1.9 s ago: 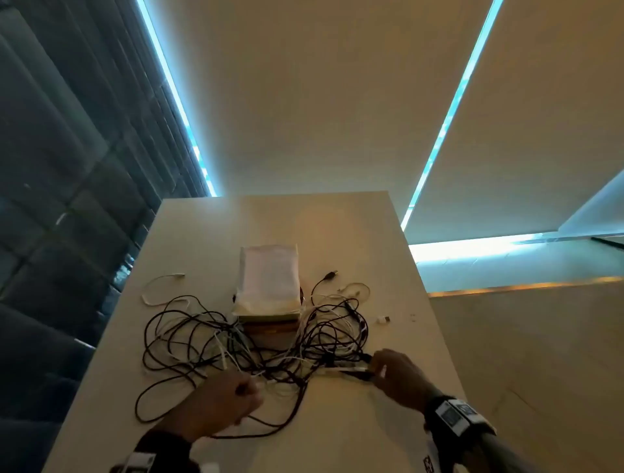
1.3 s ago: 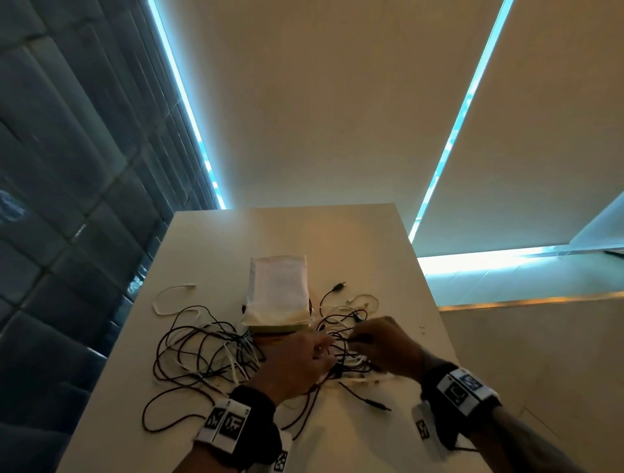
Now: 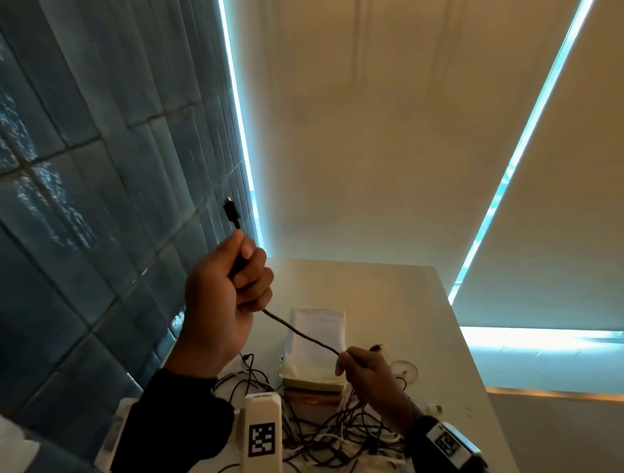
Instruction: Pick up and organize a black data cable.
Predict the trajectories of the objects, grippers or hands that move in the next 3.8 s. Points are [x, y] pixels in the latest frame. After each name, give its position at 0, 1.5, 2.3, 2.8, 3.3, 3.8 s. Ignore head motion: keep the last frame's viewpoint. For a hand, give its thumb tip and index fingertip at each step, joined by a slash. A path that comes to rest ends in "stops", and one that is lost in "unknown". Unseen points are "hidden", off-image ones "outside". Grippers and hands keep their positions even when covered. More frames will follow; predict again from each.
black data cable: [278, 318] [285, 308] [283, 300] [255, 309] [269, 324] [242, 302]
left hand: [243, 236]/[246, 261] [260, 273]/[265, 294] [269, 253]/[274, 273] [228, 237]/[231, 256] [257, 285]/[266, 309] [209, 248]/[212, 270]
right hand: [342, 351]/[339, 373] [334, 324]/[329, 336] [314, 334]/[310, 355] [313, 357]/[311, 374] [290, 330]/[291, 342] [307, 356]/[305, 377]

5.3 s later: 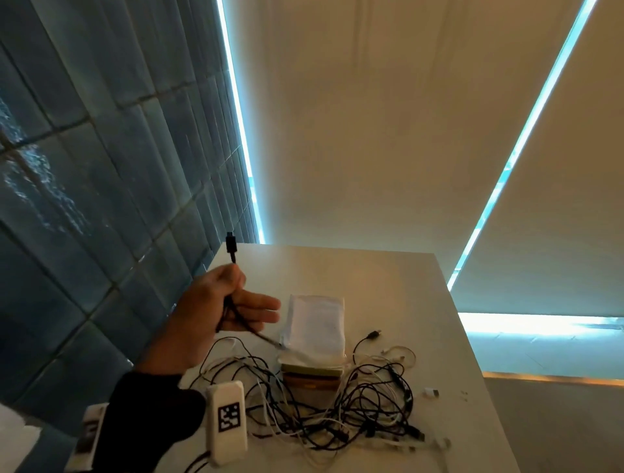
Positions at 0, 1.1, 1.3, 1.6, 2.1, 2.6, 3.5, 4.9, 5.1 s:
black data cable: hidden hidden hidden hidden hidden [358, 334] [287, 323] [277, 334] [273, 339]

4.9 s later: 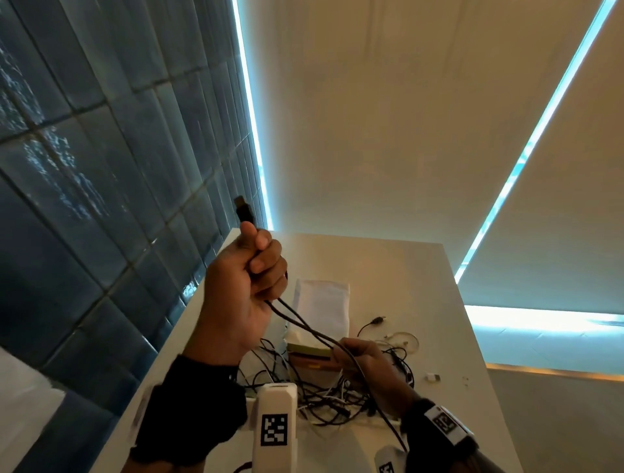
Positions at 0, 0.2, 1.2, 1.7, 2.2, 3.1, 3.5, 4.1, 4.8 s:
black data cable: [283, 310] [279, 315] [292, 316] [274, 308] [285, 305] [273, 306] [263, 305] [273, 287] [252, 290]
left hand: [250, 224]/[262, 249] [253, 228]/[266, 254] [272, 235]/[284, 264] [252, 226]/[264, 256] [277, 269]/[289, 289] [247, 228]/[259, 257] [251, 240]/[262, 265] [250, 229]/[263, 248] [233, 216]/[247, 246]
right hand: [336, 348]/[336, 364] [338, 350]/[335, 365] [324, 331]/[322, 344] [329, 337]/[330, 357] [324, 282]/[320, 299] [323, 336]/[327, 351] [343, 306]/[338, 315] [318, 317]/[315, 329] [331, 330]/[327, 342]

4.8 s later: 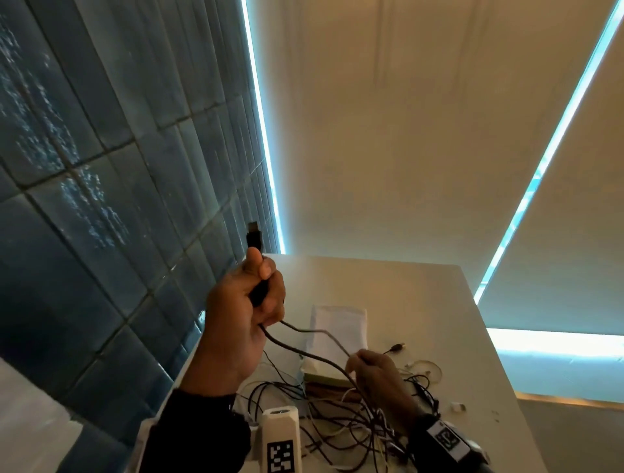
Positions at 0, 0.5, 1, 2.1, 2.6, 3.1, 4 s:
black data cable: [271, 320] [294, 312] [295, 311] [285, 300] [313, 305] [279, 297] [304, 302]
left hand: [255, 249]/[269, 278] [279, 270]/[291, 290] [274, 259]/[281, 281] [265, 239]/[277, 266] [290, 258]/[299, 282] [244, 238]/[253, 261] [281, 253]/[291, 275]
right hand: [351, 360]/[347, 373] [343, 311]/[341, 327] [339, 350]/[341, 370] [350, 344]/[351, 360] [329, 350]/[335, 367] [341, 356]/[342, 372] [332, 320]/[333, 339]

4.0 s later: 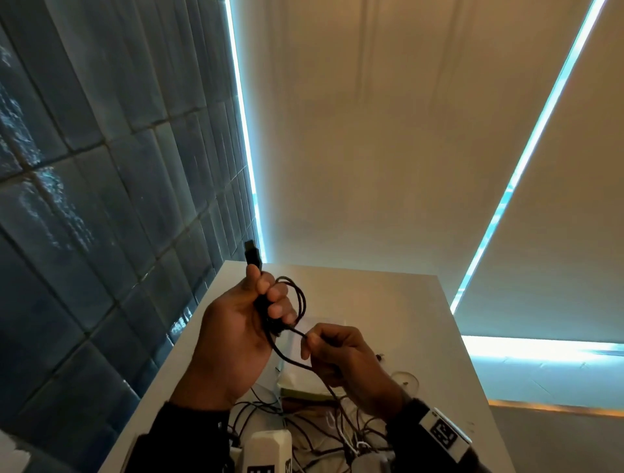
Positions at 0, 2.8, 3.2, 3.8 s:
black data cable: [279, 317] [312, 364] hidden hidden
left hand: [256, 266]/[265, 290] [319, 307]/[324, 335] unknown
right hand: [308, 335]/[308, 355] [348, 391]/[343, 412] unknown

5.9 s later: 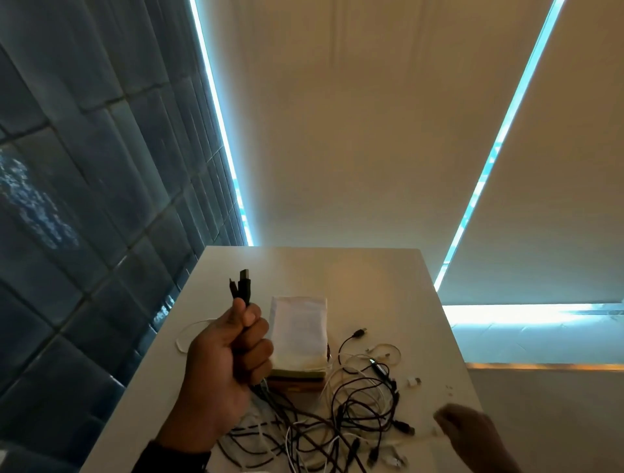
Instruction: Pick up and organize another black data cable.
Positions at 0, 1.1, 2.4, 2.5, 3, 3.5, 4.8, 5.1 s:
black data cable: hidden [266, 332] [260, 314] [248, 320] [221, 334] [243, 339] [201, 363] [197, 338]
black data cable with labeled USB plug: [369, 395] [379, 359] [282, 318] [271, 318] [259, 330] [259, 311] [215, 314] [211, 317]

